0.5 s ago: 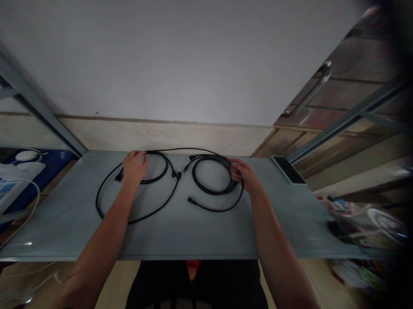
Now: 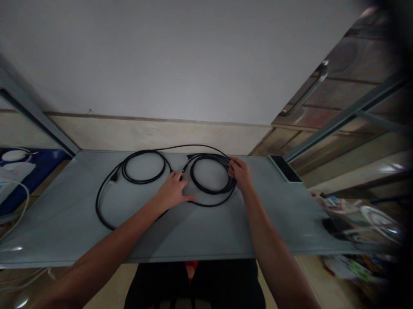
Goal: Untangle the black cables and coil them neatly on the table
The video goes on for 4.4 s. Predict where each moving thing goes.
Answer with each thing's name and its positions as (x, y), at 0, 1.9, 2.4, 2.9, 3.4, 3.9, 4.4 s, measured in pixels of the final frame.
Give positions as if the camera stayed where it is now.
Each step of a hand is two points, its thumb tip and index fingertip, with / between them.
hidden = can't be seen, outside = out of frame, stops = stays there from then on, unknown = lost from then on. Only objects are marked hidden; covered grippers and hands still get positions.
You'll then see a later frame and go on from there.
long black cable: (169, 176) (187, 217) (189, 210) (190, 196) (191, 196) (198, 199) (199, 199)

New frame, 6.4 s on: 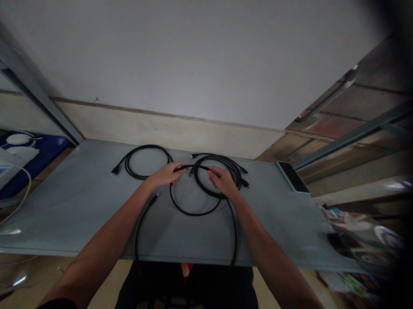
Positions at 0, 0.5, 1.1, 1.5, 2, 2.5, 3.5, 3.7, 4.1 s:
long black cable: (190, 208) (194, 215) (191, 204) (191, 218) (188, 207) (189, 210) (190, 204) (189, 196) (184, 182)
left hand: (188, 171)/(189, 171) (193, 178)/(200, 177) (185, 165)/(190, 164) (196, 179)/(199, 182) (184, 160)/(184, 166) (187, 164)/(188, 171) (187, 170)/(188, 172) (183, 158)/(183, 165) (165, 150)/(166, 153)
right hand: (207, 172)/(203, 169) (203, 179)/(196, 175) (211, 169)/(207, 162) (199, 180)/(193, 175) (214, 168)/(210, 160) (211, 174)/(205, 164) (207, 175)/(204, 173) (210, 173)/(204, 167) (213, 175)/(207, 167)

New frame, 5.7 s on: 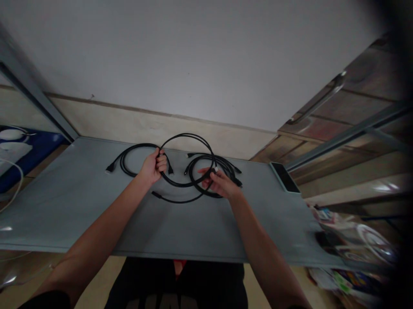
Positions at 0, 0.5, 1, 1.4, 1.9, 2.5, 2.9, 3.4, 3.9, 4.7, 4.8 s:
long black cable: (185, 167) (186, 181) (188, 186) (188, 187) (186, 191) (184, 195) (184, 199) (182, 205) (181, 208) (186, 204) (184, 211)
left hand: (159, 149)/(160, 153) (171, 153)/(176, 160) (177, 155)/(169, 169) (181, 161)/(182, 160) (181, 165)/(178, 165) (183, 168)/(180, 170) (184, 171)/(185, 166) (186, 174)/(189, 174) (188, 176)/(194, 174) (186, 179)/(187, 173) (188, 181)/(188, 179)
right hand: (211, 174)/(202, 171) (212, 164)/(205, 168) (214, 162)/(209, 157) (210, 163)/(206, 168) unknown

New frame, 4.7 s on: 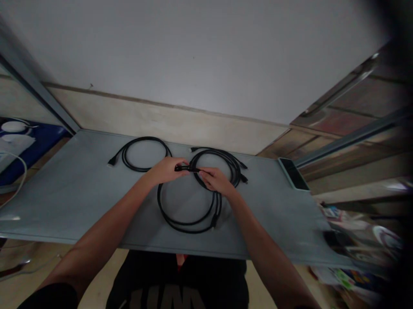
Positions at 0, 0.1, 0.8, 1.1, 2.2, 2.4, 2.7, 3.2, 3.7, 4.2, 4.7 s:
long black cable: (189, 200) (188, 207) (190, 180) (184, 173) (152, 152) (152, 152) (151, 153) (152, 156) stops
left hand: (190, 174)/(190, 168) (192, 176)/(192, 174) (177, 161)/(183, 152) (173, 151)/(175, 147) (133, 144)/(135, 140) (135, 144)/(135, 139) (132, 141)/(134, 137) (141, 145)/(138, 143) (141, 142)/(134, 143) (132, 172)/(125, 149) (133, 170)/(123, 147)
right hand: (198, 172)/(196, 175) (196, 175)/(195, 178) (211, 167)/(207, 156) (206, 168)/(203, 156) (173, 147)/(173, 144) (171, 146)/(170, 143) (169, 148)/(169, 149) (169, 146)/(171, 143) (172, 162)/(178, 148) (179, 160)/(179, 142) (175, 164)/(173, 150)

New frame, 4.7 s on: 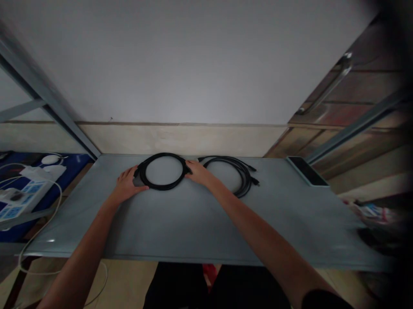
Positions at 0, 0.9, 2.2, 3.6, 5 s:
black cable: (226, 177) (226, 174) (217, 208) (207, 214) (191, 218)
left hand: (147, 185)/(138, 165) (210, 189)/(208, 193) (197, 177)/(200, 173) (195, 179)/(198, 176) (188, 180)/(190, 180)
right hand: (185, 175)/(182, 163) (236, 153)/(231, 150) (227, 179)/(224, 174) (257, 161)/(255, 163) (239, 198)/(226, 193)

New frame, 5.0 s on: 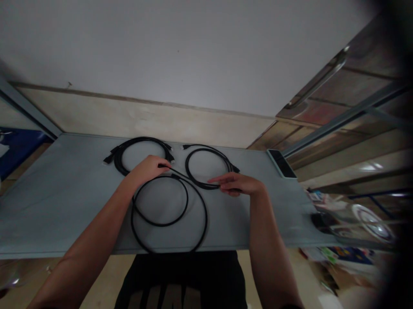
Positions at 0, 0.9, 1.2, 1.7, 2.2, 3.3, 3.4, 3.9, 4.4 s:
black cable: (171, 208) (171, 208) (171, 209) (180, 201) (175, 208) (184, 198) (183, 198) (174, 206) (177, 207)
left hand: (170, 169)/(173, 169) (175, 166)/(179, 165) (178, 169)/(180, 169) (176, 162)/(177, 157) (173, 172)/(177, 173) (177, 164)/(180, 161) (175, 164)/(179, 162) (173, 170)/(177, 168) (178, 167)/(181, 165)
right hand: (221, 188)/(208, 182) (202, 182)/(191, 175) (196, 194)/(186, 192) (220, 160)/(213, 152) (209, 190)/(198, 186) (223, 158)/(217, 151) (219, 161)/(213, 156) (206, 177)/(197, 170) (203, 178)/(195, 173)

